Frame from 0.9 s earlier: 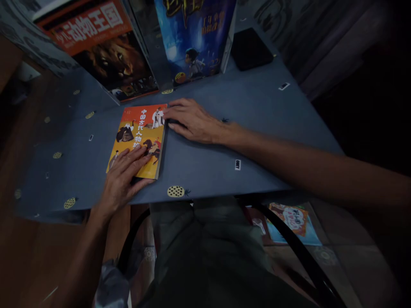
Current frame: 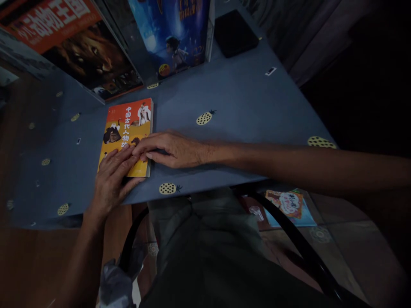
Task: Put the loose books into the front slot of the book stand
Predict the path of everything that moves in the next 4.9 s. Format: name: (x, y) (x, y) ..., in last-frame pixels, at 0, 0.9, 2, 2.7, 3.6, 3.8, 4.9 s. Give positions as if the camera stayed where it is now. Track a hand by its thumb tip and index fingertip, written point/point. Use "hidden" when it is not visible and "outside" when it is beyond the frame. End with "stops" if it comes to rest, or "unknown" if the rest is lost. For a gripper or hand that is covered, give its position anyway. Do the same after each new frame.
orange and yellow paperback book: (127, 139) (127, 139) (127, 139) (127, 139) (127, 139) (127, 139) (122, 146)
left hand: (143, 176)/(142, 154) (140, 171)/(143, 151) (138, 171)/(144, 151) (137, 171)/(144, 154) (149, 116)/(155, 105) (150, 110)/(156, 102) (116, 125)/(117, 115)
right hand: (145, 155)/(131, 160) (146, 153)/(135, 162) (146, 155)/(134, 163) (147, 165)/(137, 174) (153, 189)/(159, 186) (151, 192)/(160, 186) (129, 151)/(131, 123)

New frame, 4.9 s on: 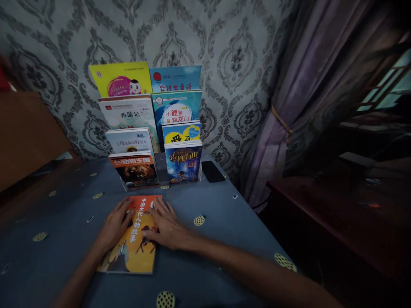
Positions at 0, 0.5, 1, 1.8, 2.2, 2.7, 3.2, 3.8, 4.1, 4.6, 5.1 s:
orange and yellow paperback book: (134, 231) (134, 232) (138, 233) (119, 227) (116, 235) (129, 207) (126, 175) (128, 158) (130, 162) (130, 163) (134, 164)
left hand: (132, 209)/(135, 200) (127, 203)/(125, 198) (129, 206)/(129, 202) (83, 222)/(113, 216) (104, 216)/(113, 217) (112, 200)/(118, 204) (109, 166)/(117, 168) (112, 154)/(117, 157) (115, 156)/(119, 159) (114, 157)/(119, 159) (118, 159)/(121, 161)
right hand: (140, 238)/(146, 211) (142, 239)/(152, 206) (147, 233)/(155, 199) (150, 231)/(141, 218) (147, 247)/(139, 226) (152, 211)/(146, 199) (144, 168)/(141, 163) (147, 154)/(143, 149) (146, 157)/(143, 152) (147, 158)/(144, 155) (149, 159)/(147, 157)

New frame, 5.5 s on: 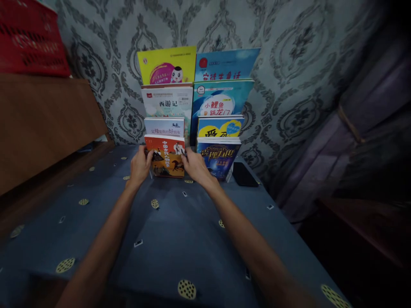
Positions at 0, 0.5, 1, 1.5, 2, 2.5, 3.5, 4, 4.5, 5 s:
left hand: (152, 150)/(150, 151) (152, 150)/(144, 137) (154, 146)/(151, 136) (152, 147)/(151, 136) (150, 147)/(148, 137) (157, 148)/(155, 137) (151, 148)/(149, 142) (152, 149)/(151, 144) stops
right hand: (182, 155)/(180, 155) (181, 158)/(182, 155) (181, 155)/(182, 145) (174, 156)/(182, 141) (171, 155)/(176, 138) (170, 158)/(182, 144) (172, 160)/(179, 144) (172, 163)/(181, 152) (174, 169)/(185, 156) (176, 170)/(187, 158)

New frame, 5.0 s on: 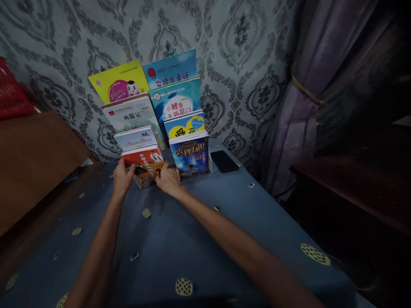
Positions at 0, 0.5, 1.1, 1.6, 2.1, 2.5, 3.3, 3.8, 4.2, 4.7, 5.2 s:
left hand: (134, 164)/(132, 159) (134, 163)/(129, 157) (130, 158)/(130, 160) (127, 157)/(134, 158) stops
right hand: (158, 176)/(167, 161) (158, 169)/(160, 156) (154, 162)/(157, 147) (154, 162)/(158, 152) (154, 163)/(157, 156) (154, 163)/(157, 155) (172, 189)/(171, 175) (166, 181)/(167, 174) unknown

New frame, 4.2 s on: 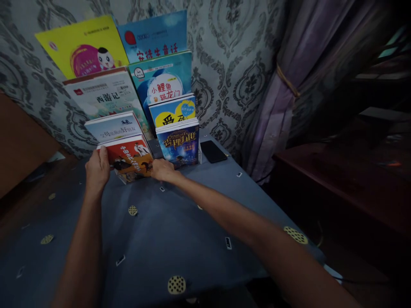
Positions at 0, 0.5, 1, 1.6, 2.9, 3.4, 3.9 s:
orange and yellow paperback book: (129, 159) (130, 160) (130, 162) (131, 162) (139, 161) stops
left hand: (103, 148)/(109, 154) (104, 148)/(108, 153) (111, 150)/(109, 149) (111, 152)/(110, 146) (95, 160)/(104, 151) (108, 160)/(115, 158) (106, 162)/(115, 157)

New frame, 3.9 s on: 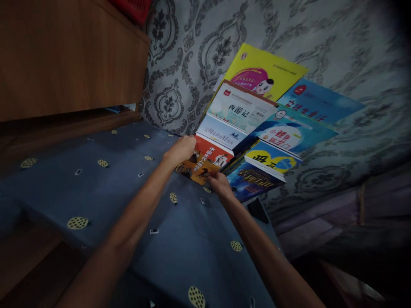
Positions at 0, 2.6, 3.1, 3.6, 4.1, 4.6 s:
right hand: (206, 177)/(204, 174) (228, 152)/(221, 150) (229, 154)/(222, 150) (232, 149)/(227, 147) (231, 149)/(226, 146) (227, 158)/(224, 155)

